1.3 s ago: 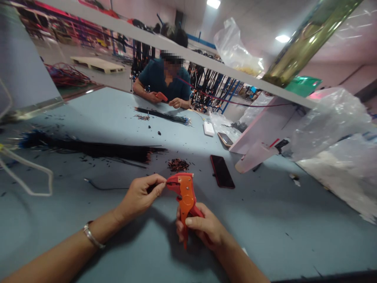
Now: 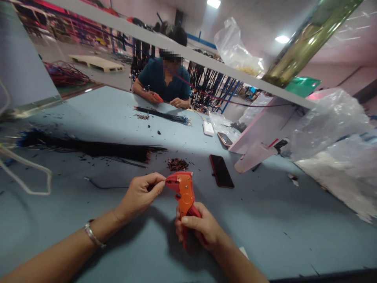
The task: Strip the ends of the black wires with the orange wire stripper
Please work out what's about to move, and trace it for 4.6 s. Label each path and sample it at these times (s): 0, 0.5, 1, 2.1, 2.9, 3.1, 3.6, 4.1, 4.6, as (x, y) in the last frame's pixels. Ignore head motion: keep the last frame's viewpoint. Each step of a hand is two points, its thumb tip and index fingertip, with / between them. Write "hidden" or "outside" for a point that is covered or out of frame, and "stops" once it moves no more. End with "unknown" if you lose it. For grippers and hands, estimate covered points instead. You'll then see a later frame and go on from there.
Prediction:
orange and red wire stripper: (186, 200) (185, 201) (185, 201) (196, 192) (191, 192) (178, 199) (177, 199) (177, 198) (176, 193)
single thin black wire: (124, 187) (124, 188) (125, 189) (124, 188) (128, 192) (127, 194) (130, 195) stops
left hand: (173, 180)/(173, 186) (172, 180)/(173, 187) (172, 180)/(173, 187) (171, 178)/(170, 186) (177, 183)/(174, 190) (179, 189)/(177, 191) (178, 196)/(177, 200) (181, 196)/(178, 203) (183, 190)/(176, 198)
right hand: (189, 219)/(185, 216) (186, 217)/(187, 219) (186, 216)/(188, 221) (202, 204)/(195, 199) (194, 210)/(189, 195) (193, 212)/(189, 190) (192, 208)/(189, 188) (193, 206)/(190, 196) (192, 204)/(190, 199)

